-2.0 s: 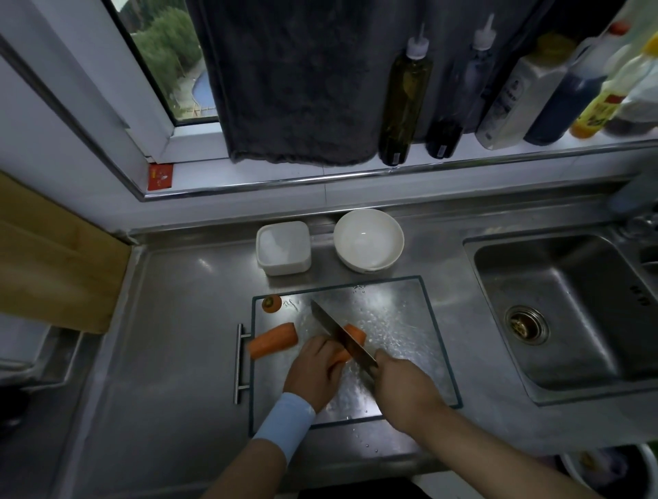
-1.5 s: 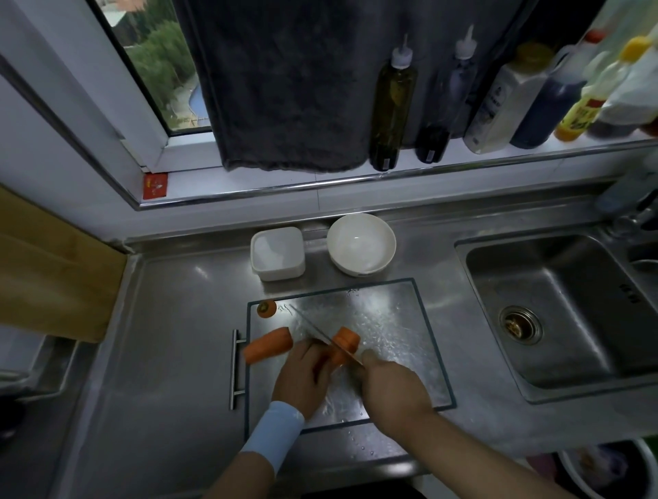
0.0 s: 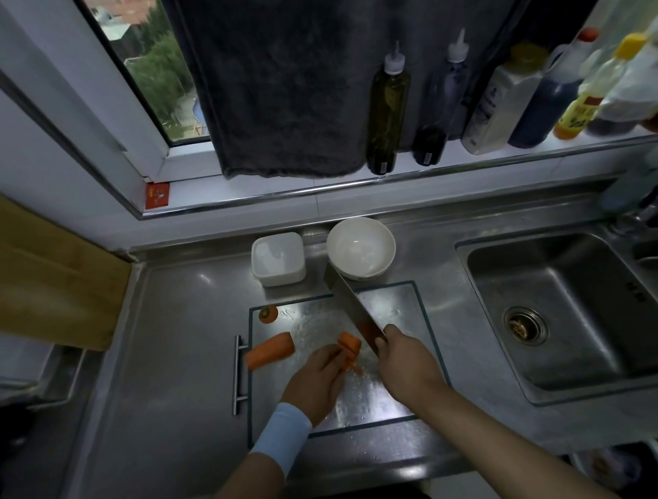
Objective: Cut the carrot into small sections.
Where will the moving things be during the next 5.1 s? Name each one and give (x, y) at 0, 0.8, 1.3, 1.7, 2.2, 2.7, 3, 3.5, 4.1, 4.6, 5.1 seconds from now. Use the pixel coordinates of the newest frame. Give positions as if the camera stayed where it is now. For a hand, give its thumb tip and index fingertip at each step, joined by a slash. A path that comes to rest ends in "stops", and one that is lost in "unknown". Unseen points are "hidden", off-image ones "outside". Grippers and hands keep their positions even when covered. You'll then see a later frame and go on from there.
kitchen cleaver: (358, 314) (358, 323) (354, 319) (349, 328) (344, 339) (343, 338) (343, 338) (338, 336) (339, 340) (339, 337) (324, 350)
left hand: (343, 365)/(344, 341) (364, 358)/(348, 341) (360, 353)/(348, 340) (350, 358)/(349, 351) (347, 357)/(349, 350) (350, 360)/(351, 353) (349, 355)/(351, 352) (348, 360)/(350, 357) (346, 359)/(349, 357) (342, 352)/(344, 348) (340, 369)/(342, 361)
right hand: (380, 335)/(383, 347) (384, 344)/(388, 355) (381, 341)/(384, 352) (377, 348)/(381, 359) (377, 354)/(383, 363) (383, 356)/(378, 357) (385, 360)/(376, 357) (377, 358)/(368, 354) (370, 364)/(365, 361) (368, 357)/(367, 357) (363, 381)/(355, 364)

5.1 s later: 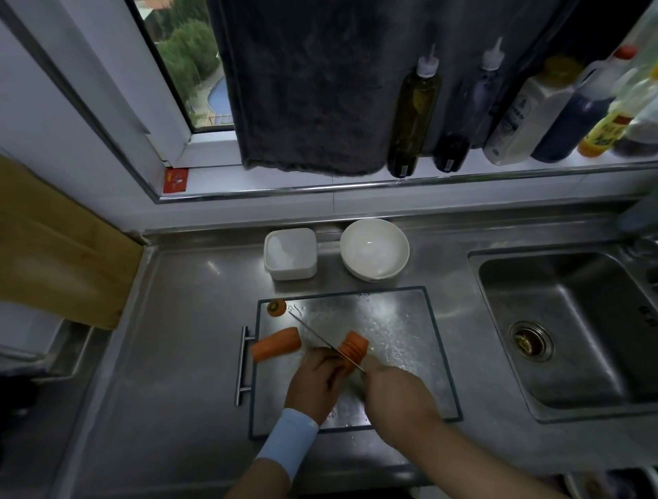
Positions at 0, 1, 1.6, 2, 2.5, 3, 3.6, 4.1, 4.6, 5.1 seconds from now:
kitchen cleaver: (333, 348) (342, 348) (335, 348) (337, 350) (334, 359) (339, 360) (338, 357) (342, 364) (336, 360) (342, 373)
left hand: (347, 369)/(349, 361) (344, 371)/(349, 367) (343, 371)/(346, 368) (339, 374)/(344, 369) (339, 374)/(342, 369) (340, 377)/(341, 371) (339, 374)/(341, 370) (332, 379)/(338, 373) stops
right hand: (370, 382)/(362, 364) (375, 383)/(368, 373) (362, 382)/(357, 373) (364, 384)/(362, 380) (377, 407)/(367, 390) (383, 415)/(371, 394) (369, 399)/(362, 390) (368, 404)/(367, 405) (375, 408)/(366, 396) (379, 419)/(371, 405)

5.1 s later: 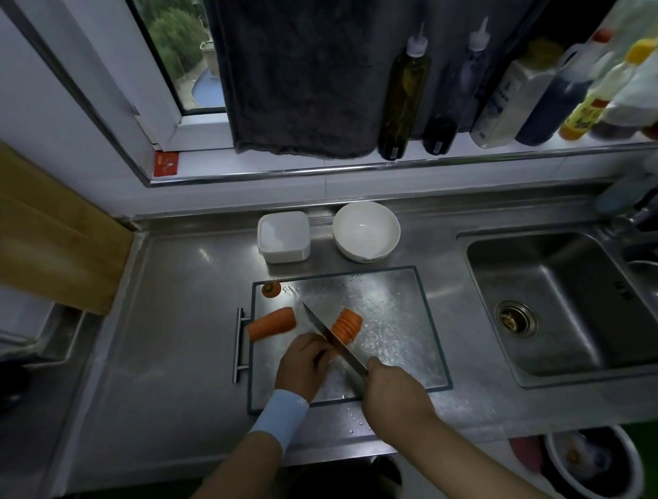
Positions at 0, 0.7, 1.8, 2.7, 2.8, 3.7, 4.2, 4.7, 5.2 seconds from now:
kitchen cleaver: (338, 345) (331, 339) (340, 332) (333, 328) (332, 328) (338, 334) (337, 333) (330, 327) (334, 333)
right hand: (374, 386)/(367, 374) (359, 372)/(353, 369) (375, 366)/(369, 365) (355, 355)/(351, 353) (356, 354)/(350, 350) (367, 366)/(362, 368) (363, 365)/(359, 363) (349, 353)/(347, 353) (356, 362)/(354, 362)

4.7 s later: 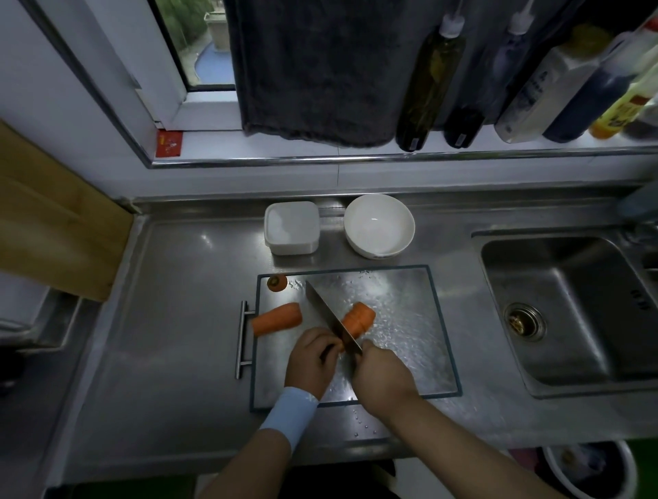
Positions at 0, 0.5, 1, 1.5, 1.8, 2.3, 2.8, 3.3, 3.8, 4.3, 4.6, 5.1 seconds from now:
kitchen cleaver: (339, 327) (343, 334) (342, 338) (338, 337) (336, 334) (342, 338) (377, 292) (386, 291) (369, 290) (358, 315) (357, 343) (343, 344)
carrot half: (356, 322) (356, 322) (356, 323) (355, 323) (355, 323) (356, 322) (357, 322) (351, 291) (329, 288) stops
carrot half: (277, 319) (277, 319) (277, 319) (277, 319) (277, 319) (277, 319) (277, 319) (277, 319) (277, 319) (301, 348) (329, 364) (330, 357)
left hand: (336, 347)/(341, 343) (335, 349)/(338, 345) (334, 348)/(337, 347) (334, 349)/(337, 348) (332, 347)/(337, 346) (334, 347)/(338, 347) (362, 338)/(358, 310) (358, 299)/(360, 284) (311, 285)/(307, 265) (308, 349)/(303, 330) (331, 370)/(328, 350) (325, 368)/(329, 346)
right hand: (358, 356)/(356, 355) (365, 366)/(363, 366) (375, 378)/(371, 379) (364, 375)/(361, 370) (359, 366)/(356, 368) (365, 369)/(366, 376) (397, 316)/(399, 327) (405, 314)/(408, 325) (387, 312)/(390, 324) (382, 335)/(388, 347) (389, 363)/(399, 377) (374, 366)/(378, 373)

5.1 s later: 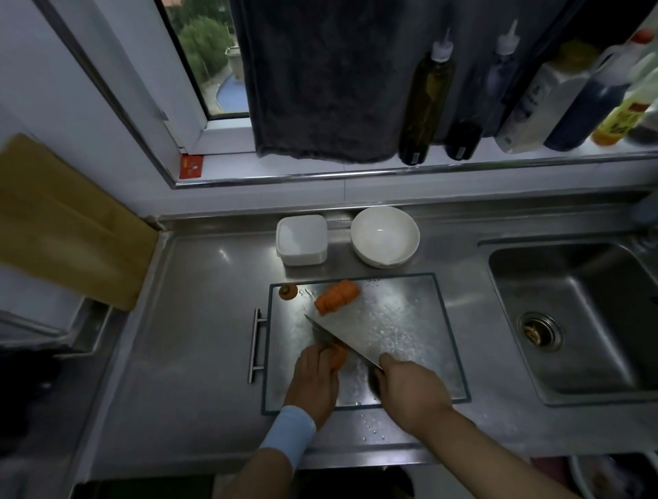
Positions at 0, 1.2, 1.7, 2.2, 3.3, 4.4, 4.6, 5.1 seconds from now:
kitchen cleaver: (350, 348) (342, 348) (337, 344) (336, 353) (330, 342) (333, 352) (331, 351) (325, 344)
right hand: (379, 369)/(384, 375) (384, 383)/(371, 373) (375, 375)/(366, 372) (379, 386)/(369, 375) (363, 374)/(357, 372) (373, 391)/(365, 383) (371, 387)/(363, 380) (352, 376)/(350, 374)

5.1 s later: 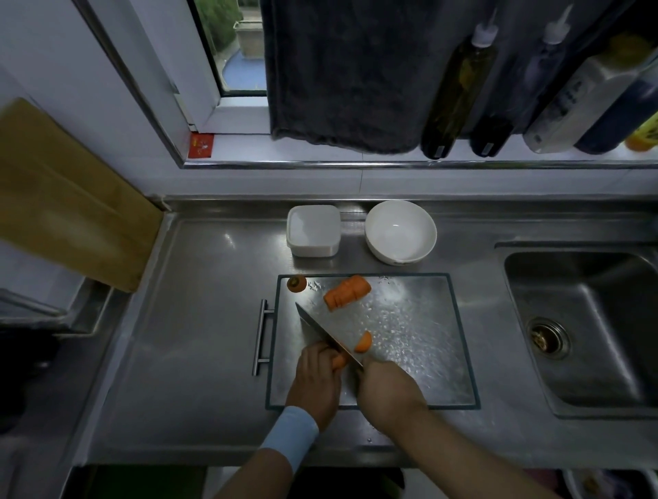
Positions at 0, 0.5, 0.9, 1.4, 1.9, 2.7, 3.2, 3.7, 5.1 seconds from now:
kitchen cleaver: (334, 342) (335, 344) (332, 352) (331, 348) (327, 348) (336, 358) (333, 361) (329, 356) (399, 353)
carrot half: (337, 360) (336, 362) (338, 361) (334, 365) (335, 361) (334, 365) (332, 369) (328, 368) (384, 329)
half-moon carrot slice: (364, 342) (364, 342) (364, 342) (364, 342) (364, 342) (364, 342) (364, 342) (364, 342) (394, 320)
left hand: (339, 370)/(339, 354) (336, 375)/(344, 361) (336, 376)/(344, 361) (337, 373)/(340, 366) (336, 373)/(340, 366) (331, 378)/(337, 364) (332, 379)/(335, 366) (330, 376)/(334, 366) (398, 341)/(401, 328)
right hand: (362, 376)/(358, 374) (369, 378)/(363, 374) (376, 389)/(365, 379) (368, 381)/(361, 375) (354, 379)/(353, 377) (373, 396)/(365, 389) (370, 398)/(361, 391) (360, 391)/(355, 384) (441, 360)/(434, 346)

